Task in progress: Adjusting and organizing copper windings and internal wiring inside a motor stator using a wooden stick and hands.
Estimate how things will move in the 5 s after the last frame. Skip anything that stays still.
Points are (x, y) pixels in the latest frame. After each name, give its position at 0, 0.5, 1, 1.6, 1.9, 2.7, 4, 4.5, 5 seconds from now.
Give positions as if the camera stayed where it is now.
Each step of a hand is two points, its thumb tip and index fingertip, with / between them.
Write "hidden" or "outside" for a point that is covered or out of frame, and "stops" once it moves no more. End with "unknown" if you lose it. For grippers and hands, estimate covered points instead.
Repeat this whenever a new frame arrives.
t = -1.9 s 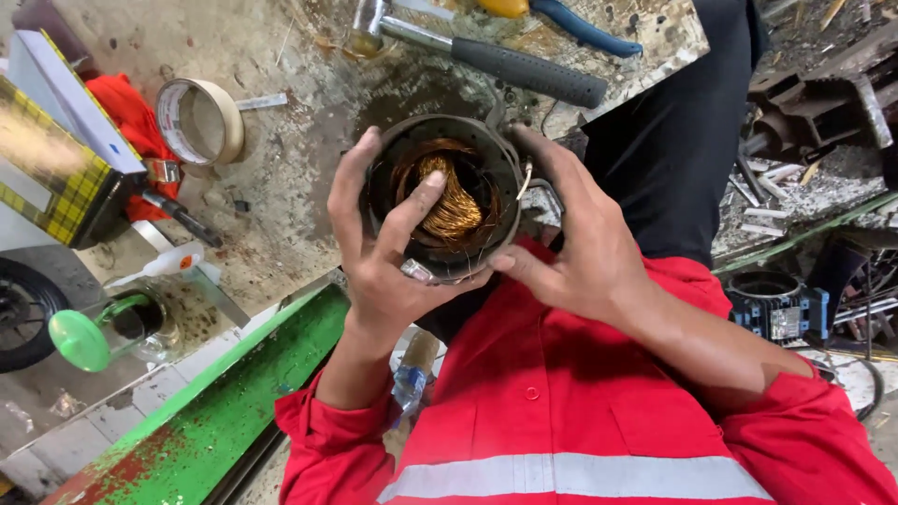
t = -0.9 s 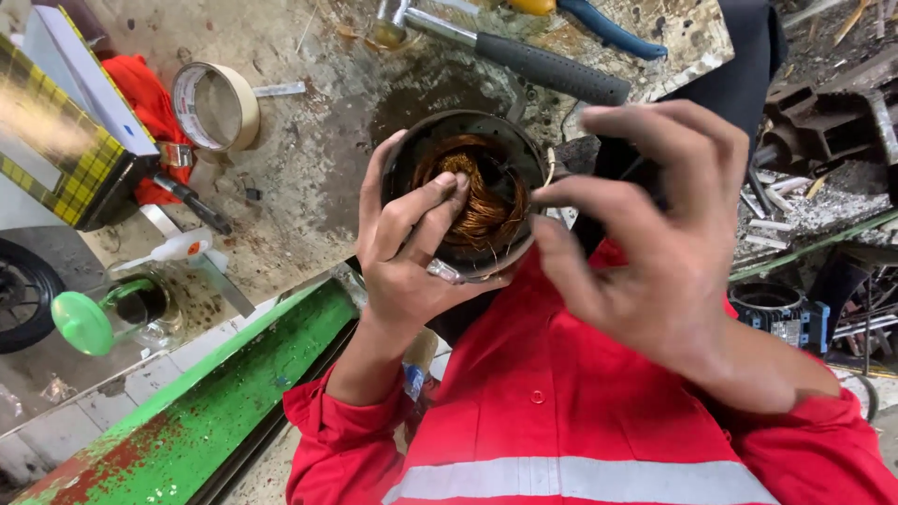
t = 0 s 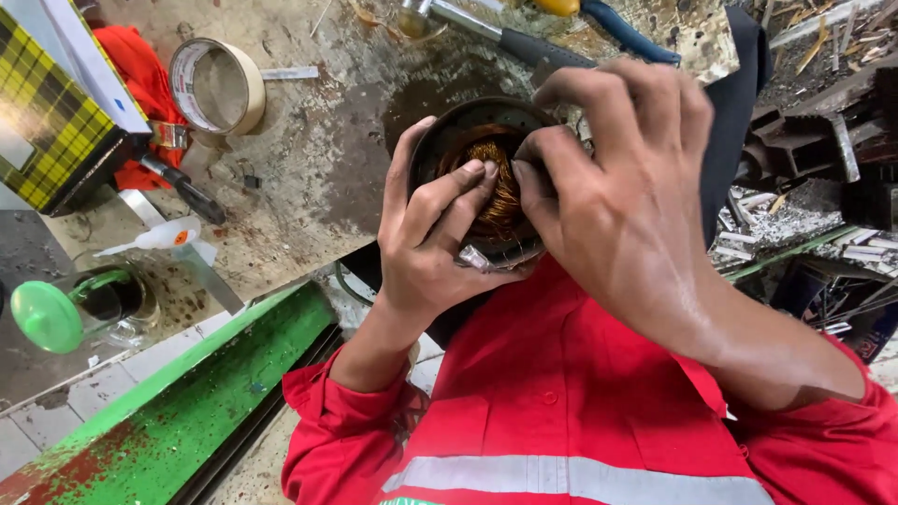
motor stator with copper windings: (484, 182) (486, 184) (493, 181) (501, 176) (503, 172) (509, 171) (492, 166) stops
long wooden stick: hidden hidden hidden hidden hidden outside hidden (760, 116) (733, 186)
left hand: (540, 252)/(487, 174) (542, 246)/(491, 177) (541, 239)/(492, 170) (549, 245)/(501, 164) (556, 240)/(526, 168) (548, 229)/(514, 151) (547, 238)/(493, 151) (513, 243)/(480, 159) (528, 246)/(492, 150)
right hand: (520, 145)/(548, 140) (512, 149)/(526, 146) (525, 205)/(519, 176) (547, 244)/(538, 198) (555, 244)/(538, 206) (574, 227)/(563, 188) outside outside (719, 194)/(721, 171)

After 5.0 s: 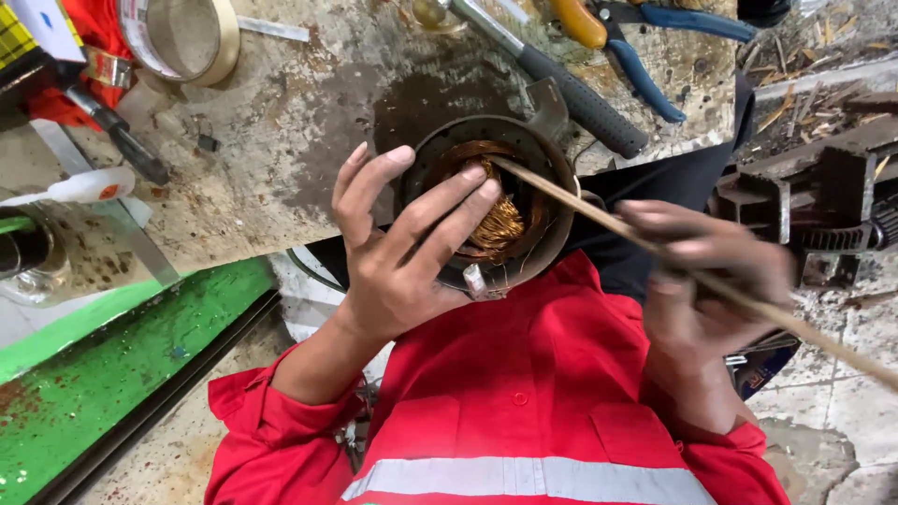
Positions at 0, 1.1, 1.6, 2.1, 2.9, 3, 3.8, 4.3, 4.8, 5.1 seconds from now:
long wooden stick: (723, 288) (717, 295) (720, 250) (652, 321) (642, 343) (653, 348) (734, 294) (752, 243) (773, 256) (780, 238)
left hand: (514, 302)/(493, 188) (504, 288)/(493, 194) (503, 293)/(496, 192) (502, 292)/(497, 193) (516, 288)/(497, 191) (518, 292)/(495, 191) (514, 316)/(498, 200) (531, 282)/(473, 194) (533, 257)/(485, 197) (534, 258)/(484, 199)
right hand: (701, 281)/(706, 258) (661, 279)/(659, 258) (649, 261)/(631, 236) (570, 279)/(569, 256) (558, 282)/(553, 261) (556, 288)/(556, 268) (641, 270)/(616, 241) (639, 220)/(616, 215) (684, 232)/(666, 220) (634, 203)/(608, 201)

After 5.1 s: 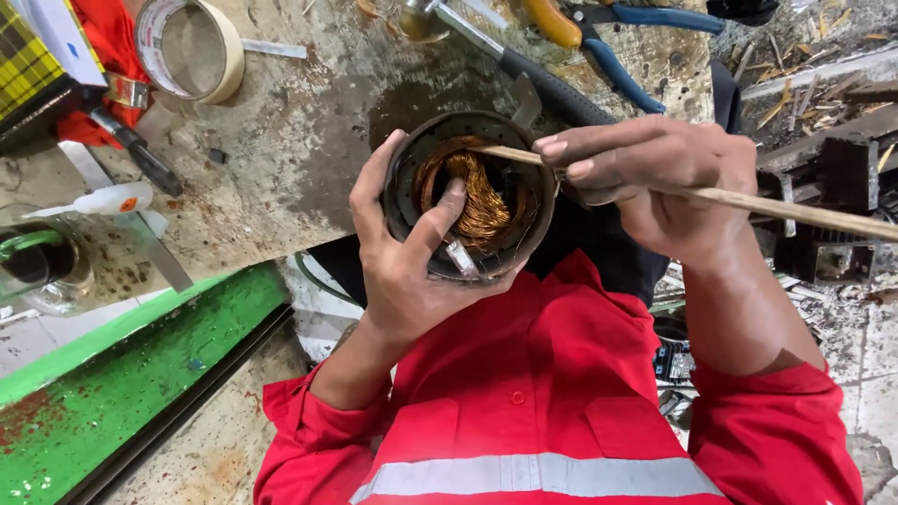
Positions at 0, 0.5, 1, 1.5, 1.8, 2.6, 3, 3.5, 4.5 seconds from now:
long wooden stick: (730, 199) (702, 216) (635, 330) (694, 295) (728, 245) (678, 235) (597, 325) (684, 272) (657, 321)
right hand: (602, 181)/(580, 183) (563, 178)/(526, 178) (527, 242)/(519, 233) (553, 268)/(523, 232) (623, 218)/(610, 207) (523, 198)/(536, 175) (494, 219)/(501, 216) (532, 223)/(536, 209) (505, 219)/(507, 201)

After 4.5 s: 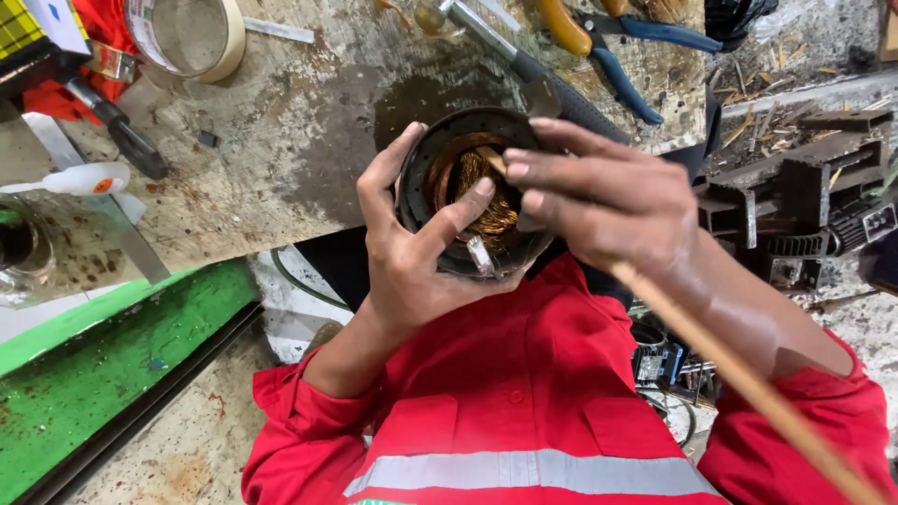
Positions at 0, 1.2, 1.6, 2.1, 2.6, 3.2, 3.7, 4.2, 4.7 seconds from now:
long wooden stick: (673, 314) (720, 242) (678, 317) (635, 344) (737, 217) (671, 341) (646, 363) (710, 279) (592, 369)
left hand: (530, 244)/(488, 186) (528, 244)/(489, 188) (531, 241)/(487, 186) (532, 246)/(491, 190) (530, 241)/(492, 192) (532, 247)/(492, 193) (534, 253)/(492, 195) (529, 244)/(489, 194) (539, 284)/(475, 189)
right hand: (525, 213)/(529, 195) (555, 183)/(547, 180) (529, 197)/(520, 184) (541, 230)/(519, 219) (573, 163)/(532, 188) (561, 234)/(519, 214) (545, 257)/(511, 223) (536, 196)/(511, 199) (528, 252)/(507, 218)

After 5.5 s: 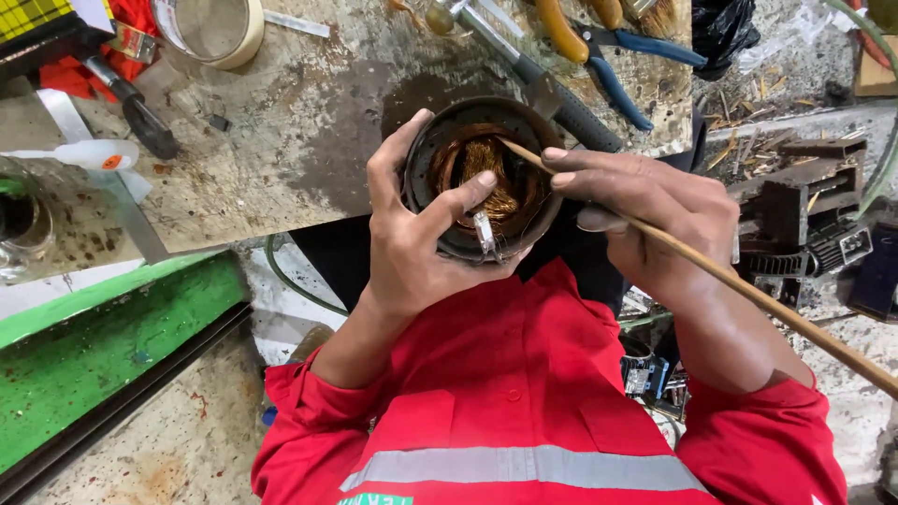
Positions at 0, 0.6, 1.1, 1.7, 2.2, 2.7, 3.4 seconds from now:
long wooden stick: (709, 265) (749, 231) (702, 290) (686, 298) (565, 326) (606, 359) (778, 161)
left hand: (526, 231)/(492, 179) (512, 272)/(510, 157) (507, 244)/(503, 171) (505, 237)/(501, 172) (500, 258)/(493, 178) (498, 276)/(496, 183) (517, 248)/(517, 167)
right hand: (589, 212)/(563, 186) (669, 225)/(624, 198) (630, 251)/(594, 219) (578, 230)/(551, 196) (521, 245)/(509, 209) (541, 243)/(521, 215) (755, 148)/(716, 143)

